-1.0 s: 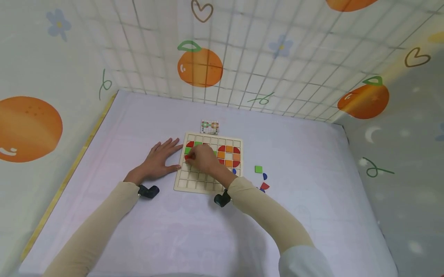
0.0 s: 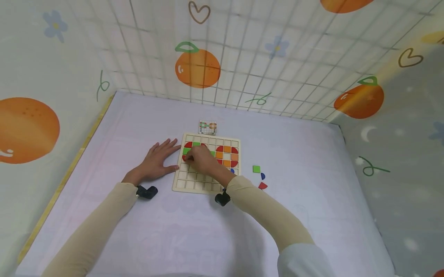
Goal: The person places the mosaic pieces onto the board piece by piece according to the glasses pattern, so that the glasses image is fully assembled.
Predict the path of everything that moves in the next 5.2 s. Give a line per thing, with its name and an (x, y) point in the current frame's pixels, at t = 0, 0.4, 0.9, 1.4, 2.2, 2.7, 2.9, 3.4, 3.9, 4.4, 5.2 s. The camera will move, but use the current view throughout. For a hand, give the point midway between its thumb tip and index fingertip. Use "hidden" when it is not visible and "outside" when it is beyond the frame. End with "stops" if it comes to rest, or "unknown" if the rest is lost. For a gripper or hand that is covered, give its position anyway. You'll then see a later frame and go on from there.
green square mosaic piece: (256, 169) (256, 169) (256, 169) (255, 169) (235, 158) (197, 160) stops
right hand: (183, 160) (195, 161) (243, 166) (255, 173) (229, 161) (194, 161) (192, 161) (190, 162) (222, 161) (258, 185) (259, 180)

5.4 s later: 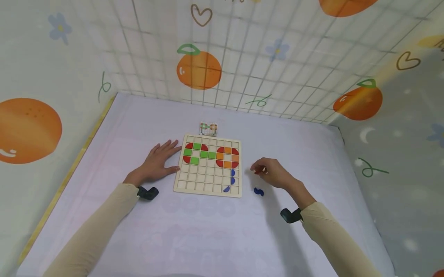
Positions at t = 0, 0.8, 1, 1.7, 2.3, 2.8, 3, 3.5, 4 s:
red quarter-circle mosaic piece: (259, 169) (207, 160) (204, 161) stops
blue semicircle mosaic piece: (265, 177) (265, 177) (265, 177) (265, 177) (266, 177) (267, 176) (267, 177) (253, 163) (209, 158)
right hand: (252, 172) (205, 159) (203, 160) (202, 161) (239, 163) (265, 176) (267, 178) (251, 164) (208, 159)

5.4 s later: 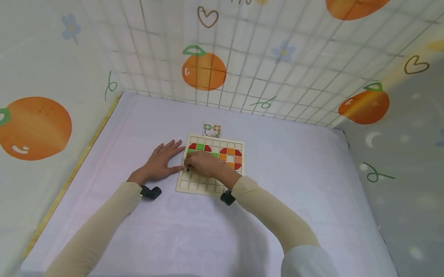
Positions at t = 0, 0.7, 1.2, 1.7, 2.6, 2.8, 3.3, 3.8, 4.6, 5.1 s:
blue semicircle mosaic piece: hidden hidden hidden hidden (260, 193) (259, 193) (257, 188) (214, 167) (189, 177) (189, 177)
right hand: (185, 169) (182, 172) (185, 171) (211, 169) (256, 196) (255, 194) (251, 188) (212, 168) (185, 176) (185, 176)

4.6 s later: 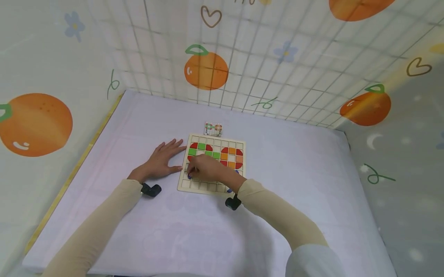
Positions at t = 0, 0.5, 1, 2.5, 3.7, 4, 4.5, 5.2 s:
blue semicircle mosaic piece: hidden hidden hidden (264, 197) (263, 199) (264, 200) (264, 200) (229, 182)
right hand: (186, 175) (186, 175) (186, 175) (261, 199) (261, 201) (260, 202) (259, 201) (226, 183)

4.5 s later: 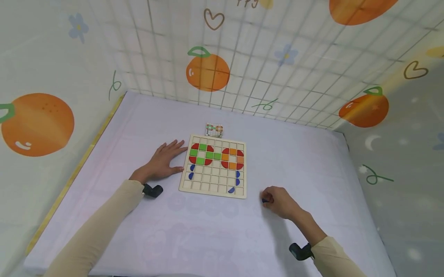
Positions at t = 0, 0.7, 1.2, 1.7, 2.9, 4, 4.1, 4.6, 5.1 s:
blue semicircle mosaic piece: (265, 200) (231, 183) (200, 185) (198, 185) (195, 184) (195, 183) (195, 184) (195, 184) hidden
right hand: (260, 201) (228, 184) (197, 185) (193, 186) stops

